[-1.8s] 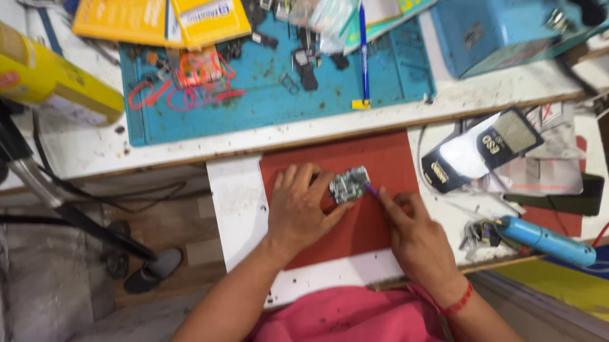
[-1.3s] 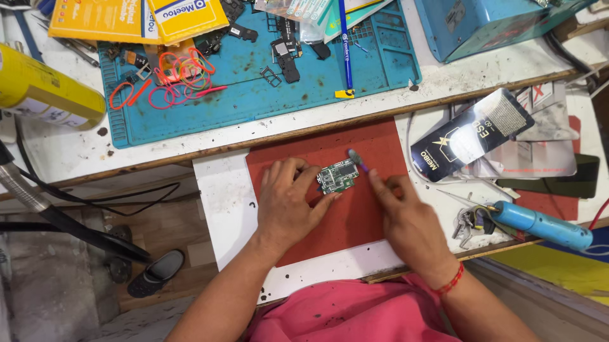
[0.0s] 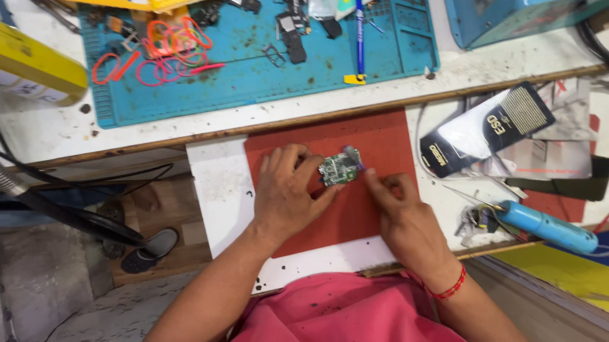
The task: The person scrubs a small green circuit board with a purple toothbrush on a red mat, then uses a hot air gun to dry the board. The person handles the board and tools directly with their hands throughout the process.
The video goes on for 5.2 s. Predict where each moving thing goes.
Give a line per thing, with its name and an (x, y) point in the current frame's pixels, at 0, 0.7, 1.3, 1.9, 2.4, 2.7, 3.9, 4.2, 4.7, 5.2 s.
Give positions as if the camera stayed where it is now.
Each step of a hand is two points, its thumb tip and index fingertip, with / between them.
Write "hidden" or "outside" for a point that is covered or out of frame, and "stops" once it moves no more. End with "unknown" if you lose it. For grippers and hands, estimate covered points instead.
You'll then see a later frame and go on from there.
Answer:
small green circuit board: (339, 168) (348, 165) (353, 169) (353, 166) (353, 166) (351, 165) (348, 157) stops
purple toothbrush: (363, 167) (349, 182) (373, 167) (368, 167) (380, 164) (356, 178) (346, 178) (364, 150) (351, 162) (365, 167)
left hand: (336, 188)/(321, 163) (341, 189)/(328, 156) (343, 193)/(332, 161) (341, 188)/(331, 152) (341, 187)/(332, 161) (340, 188)/(330, 156) (337, 181)/(326, 149) stops
right hand: (389, 208)/(371, 173) (377, 220)/(354, 188) (394, 202)/(379, 171) (390, 198)/(374, 170) (394, 195)/(385, 166) (383, 207)/(358, 179) (385, 212)/(356, 181) (394, 184)/(374, 154) (383, 197)/(359, 166) (394, 201)/(370, 168)

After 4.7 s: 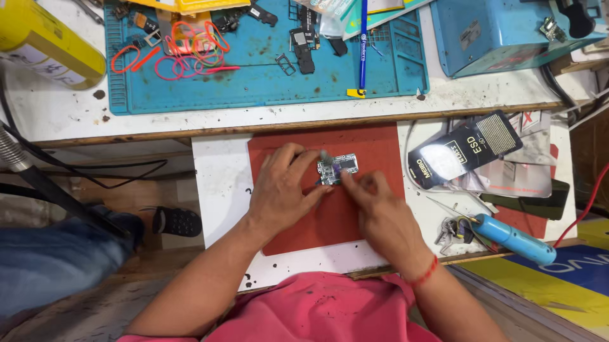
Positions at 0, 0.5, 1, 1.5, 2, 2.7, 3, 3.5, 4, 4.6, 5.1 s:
small green circuit board: (337, 169) (336, 166) (338, 163) (333, 165) (333, 166) (332, 165) (334, 161) (334, 160) stops
purple toothbrush: (338, 169) (350, 174) (330, 183) (352, 176) (348, 161) (350, 163) (333, 177) (336, 181) (337, 176) (347, 170) (332, 175)
left hand: (328, 192)/(319, 153) (326, 187)/(316, 152) (325, 187)/(317, 152) (325, 185)/(315, 157) (324, 187)/(314, 156) (323, 187)/(312, 155) (325, 184)/(313, 153) (323, 183)/(314, 154) stops
right hand: (367, 203)/(345, 173) (377, 208)/(355, 175) (365, 212)/(337, 184) (377, 212)/(361, 176) (371, 194)/(356, 164) (374, 197)/(356, 162) (362, 210)/(339, 180) (369, 213)/(345, 183) (368, 206)/(343, 174) (371, 204)/(353, 166) (364, 206)/(338, 175)

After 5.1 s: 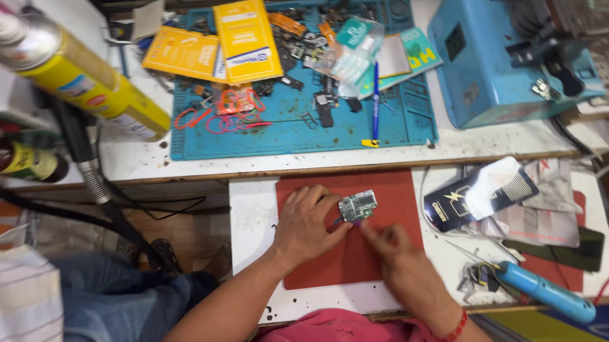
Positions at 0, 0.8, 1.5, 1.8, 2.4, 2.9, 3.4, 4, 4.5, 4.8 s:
purple toothbrush: (359, 221) (363, 221) (347, 224) (369, 205) (365, 218) (353, 218) (370, 207) (353, 221) (357, 216) (368, 204)
left hand: (348, 226)/(341, 201) (350, 227)/(340, 201) (343, 227)/(333, 202) (347, 222)/(335, 197) (345, 223)/(336, 198) (344, 223)/(334, 197) (347, 226)/(335, 199) (346, 224)/(330, 184) (345, 223)/(334, 199) (346, 224)/(333, 201)
right hand: (390, 254)/(364, 222) (394, 255)/(369, 220) (384, 249)/(362, 215) (393, 237)/(374, 200) (393, 256)/(371, 222) (386, 244)/(359, 217) (396, 235)/(374, 206) (386, 254)/(360, 221) (385, 248)/(363, 218) (390, 231)/(371, 202)

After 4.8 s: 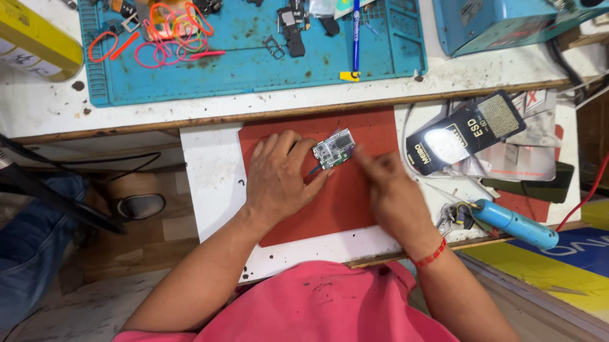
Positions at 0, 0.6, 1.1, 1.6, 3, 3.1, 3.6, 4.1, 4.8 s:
small green circuit board: (334, 149) (334, 151) (334, 150) (335, 149) (333, 148) (334, 142) (334, 143) (332, 144) (337, 134)
purple toothbrush: (352, 149) (352, 153) (348, 159) (335, 167) (347, 149) (327, 161) (339, 154) (344, 153) (334, 156)
left hand: (328, 172)/(314, 146) (328, 173)/(315, 146) (326, 174)/(315, 145) (328, 172)/(315, 143) (326, 172)/(316, 142) (325, 168)/(313, 133) (331, 169)/(314, 139) (326, 168)/(309, 138) (329, 160)/(317, 134)
right hand: (374, 177)/(356, 147) (376, 189)/(358, 153) (377, 195)/(352, 157) (367, 198)/(342, 167) (375, 186)/(354, 152) (364, 190)/(336, 159) (370, 185)/(346, 154) (372, 184)/(350, 152) (366, 180)/(341, 153)

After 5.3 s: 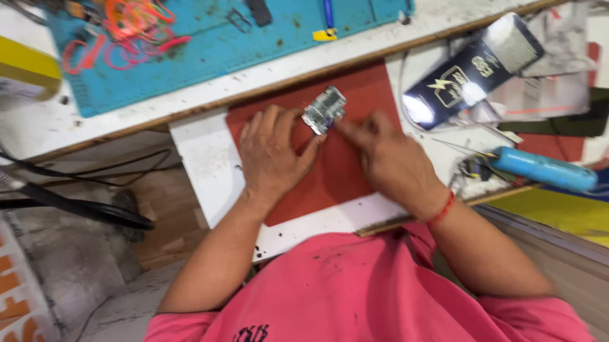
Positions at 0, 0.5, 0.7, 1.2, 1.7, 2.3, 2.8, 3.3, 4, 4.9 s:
small green circuit board: (324, 110) (324, 108) (332, 107) (333, 108) (332, 111) (327, 121) (328, 118) (328, 120) (329, 127) (322, 120)
purple toothbrush: (331, 122) (330, 126) (333, 128) (330, 131) (329, 132) (346, 105) (346, 115) (341, 125) (323, 180) (313, 133)
left hand: (321, 139)/(299, 114) (320, 137)/(300, 112) (324, 136)/(304, 106) (327, 137)/(306, 113) (325, 141)/(305, 111) (325, 146)/(304, 120) (325, 143)/(304, 115) (325, 143)/(300, 112) (324, 176)/(337, 196) (296, 167)/(308, 133)
right hand: (366, 148)/(339, 123) (372, 154)/(336, 124) (371, 156)/(338, 121) (375, 153)/(344, 119) (371, 154)/(340, 122) (375, 149)/(347, 121) (381, 152)/(352, 120) (372, 157)/(348, 126) (347, 169)/(341, 142) (333, 137)/(340, 103)

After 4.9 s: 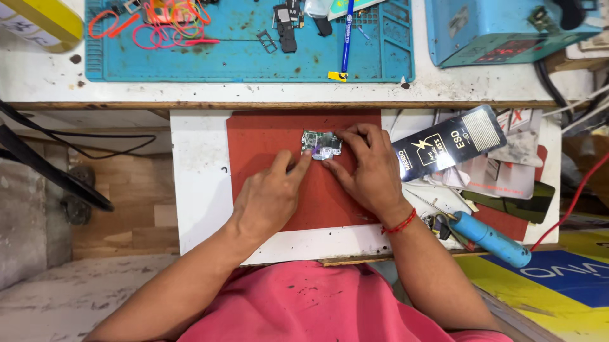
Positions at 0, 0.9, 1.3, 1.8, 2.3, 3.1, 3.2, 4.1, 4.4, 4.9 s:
small green circuit board: (322, 144) (330, 141) (330, 141) (330, 141) (330, 141) (330, 141) (330, 141) (330, 141) (330, 141) (337, 159)
purple toothbrush: (310, 155) (286, 191) (282, 215) (268, 214) (279, 205) (277, 186) (275, 191) (289, 194) (313, 203) (376, 212)
white pull-out desk tray: (375, 182) (373, 174) (372, 192) (378, 191) (381, 173) (374, 161) (367, 161) (376, 174) (375, 197) (375, 197)
left hand: (287, 182)/(305, 153) (283, 207)/(284, 184) (278, 230)/(280, 209) (269, 229)/(272, 204) (278, 222)/(279, 198) (274, 202)/(277, 177) (276, 204)/(277, 181) (283, 207)/(286, 183) (308, 208)/(310, 195) (328, 190)/(324, 161)
right hand: (327, 162)/(340, 133) (447, 236)/(427, 208) (447, 254)/(422, 218) (439, 255)/(421, 230) (439, 243)/(426, 227) (422, 225)/(415, 210) (420, 218)/(411, 208) (391, 235)/(388, 234) (349, 271)/(349, 252) (367, 221)/(364, 197)

